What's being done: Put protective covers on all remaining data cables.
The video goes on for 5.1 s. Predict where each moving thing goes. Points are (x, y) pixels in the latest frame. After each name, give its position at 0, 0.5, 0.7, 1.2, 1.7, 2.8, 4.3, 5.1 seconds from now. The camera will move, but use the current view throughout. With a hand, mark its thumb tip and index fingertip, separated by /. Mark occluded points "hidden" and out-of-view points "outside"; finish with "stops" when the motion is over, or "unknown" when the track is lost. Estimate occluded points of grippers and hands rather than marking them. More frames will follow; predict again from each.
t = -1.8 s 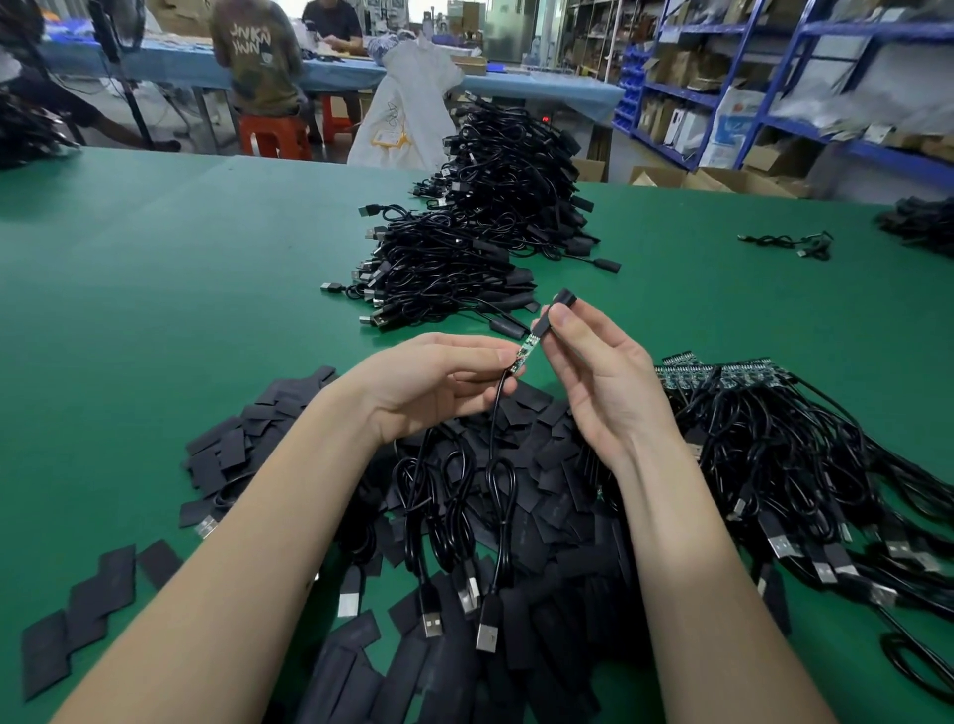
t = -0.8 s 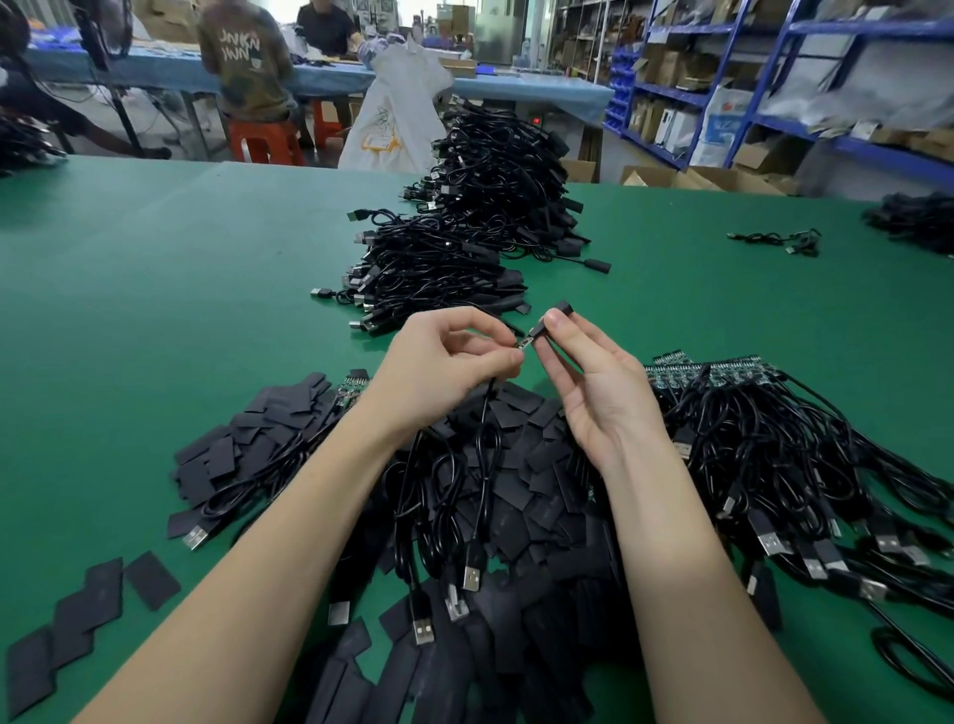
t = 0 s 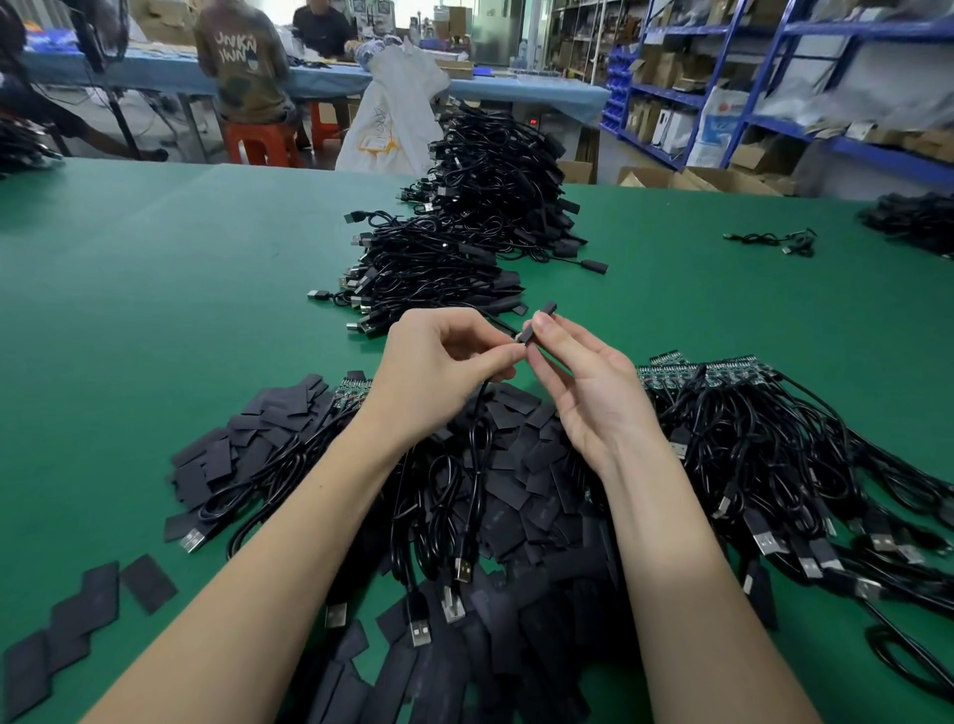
black USB cable with small circuit board: (479, 445) (477, 444) (481, 444) (478, 442) (451, 299) hidden hidden hidden
black protective sleeve: (537, 322) (525, 326) (530, 328) (534, 325) (506, 234) hidden hidden hidden
left hand: (522, 350)/(513, 353) (517, 357)/(504, 347) (519, 360)/(510, 345) (521, 344)/(520, 358) (515, 238)/(513, 237) (436, 330)/(401, 369) (479, 365)/(478, 366) (472, 366)/(476, 367)
right hand: (535, 323)/(532, 319) (522, 328)/(521, 320) (524, 325)/(531, 300) (535, 315)/(542, 303) (577, 309)/(552, 311) (433, 374)/(440, 379) (493, 368)/(488, 362) (485, 394)/(494, 379)

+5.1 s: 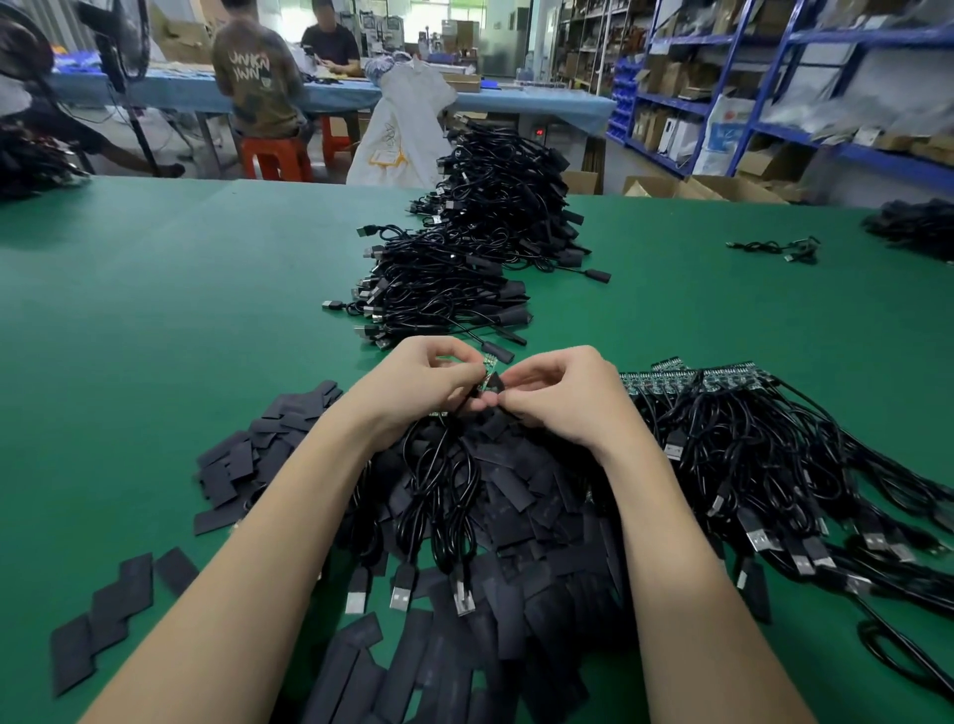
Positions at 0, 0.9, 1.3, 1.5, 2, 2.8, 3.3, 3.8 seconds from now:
black protective sleeve: (496, 384) (526, 344) (529, 336) (531, 336) (529, 334) (527, 339) (530, 341) (526, 347)
left hand: (480, 373)/(483, 374) (487, 366)/(499, 364) (497, 371)/(511, 373) (500, 373)/(512, 375) (502, 373)/(514, 369) (498, 368)/(516, 362) (498, 369)/(513, 362) (500, 359)/(504, 354)
right hand: (492, 399)/(500, 385) (522, 349)/(529, 336) (532, 341)/(533, 330) (532, 343)/(532, 329) (530, 342)/(531, 331) (528, 347)/(521, 323) (530, 349)/(521, 330) (523, 354)/(518, 336)

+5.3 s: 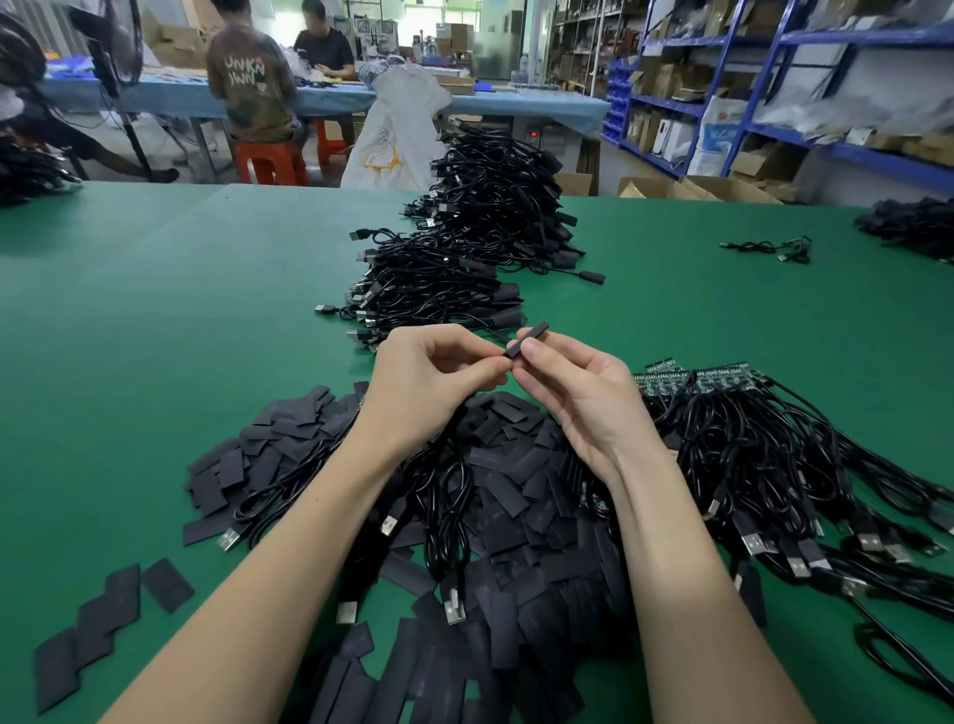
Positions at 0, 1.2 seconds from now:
black USB cable with small circuit board: (422, 466) (433, 316)
black protective sleeve: (526, 340) (494, 282)
left hand: (507, 365)/(503, 361) (490, 277)/(492, 274)
right hand: (523, 348)/(519, 338) (563, 325)/(556, 319)

